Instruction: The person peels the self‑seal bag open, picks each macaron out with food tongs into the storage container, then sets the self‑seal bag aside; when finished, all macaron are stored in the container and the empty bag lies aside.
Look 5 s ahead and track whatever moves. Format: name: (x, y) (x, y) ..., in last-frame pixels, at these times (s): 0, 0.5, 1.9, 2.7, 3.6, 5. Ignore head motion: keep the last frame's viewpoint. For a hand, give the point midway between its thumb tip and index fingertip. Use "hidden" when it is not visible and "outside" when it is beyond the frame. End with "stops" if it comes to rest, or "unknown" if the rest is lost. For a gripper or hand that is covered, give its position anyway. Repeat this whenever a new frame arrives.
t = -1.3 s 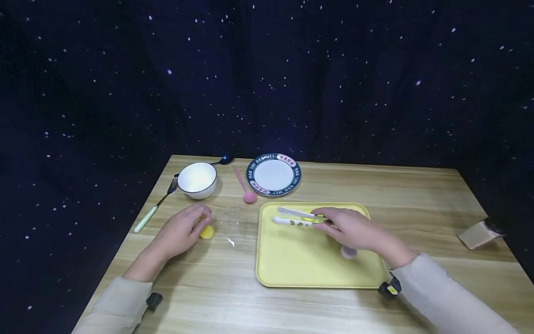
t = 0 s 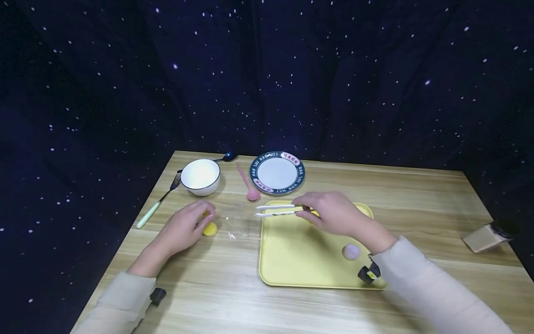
white food tongs: (284, 210) (254, 222) (277, 214) (360, 243) (341, 228) (242, 215)
yellow macaron: (209, 229) (209, 229) (252, 215) (328, 242) (329, 246) (329, 246)
left hand: (210, 214) (210, 214) (211, 214) (210, 216) (210, 215) (197, 209)
right hand: (289, 208) (260, 219) (284, 214) (363, 243) (344, 229) (245, 213)

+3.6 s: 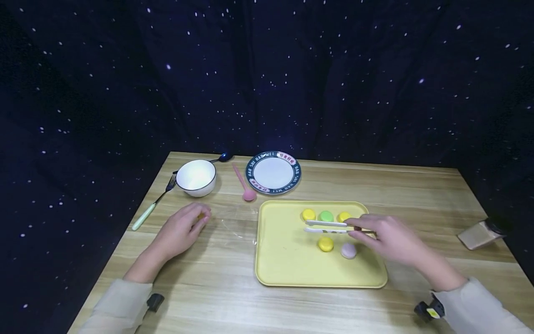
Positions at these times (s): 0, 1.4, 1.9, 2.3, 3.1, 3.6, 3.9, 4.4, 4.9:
white food tongs: (336, 227) (238, 216) (226, 214) (224, 214) (224, 215) (242, 214) (273, 215) (325, 235) (332, 243)
yellow macaron: (203, 215) (203, 215) (204, 214) (204, 214) (205, 214) (222, 214) (250, 215) (299, 233) (305, 241)
clear self-seal bag: (229, 225) (221, 222) (218, 218) (218, 218) (215, 223) (214, 226) stops
left hand: (206, 217) (192, 210) (191, 213) (192, 215) (188, 227) (184, 224) stops
right hand: (339, 228) (241, 214) (237, 217) (231, 218) (230, 216) (248, 215) (279, 217) (331, 236) (336, 243)

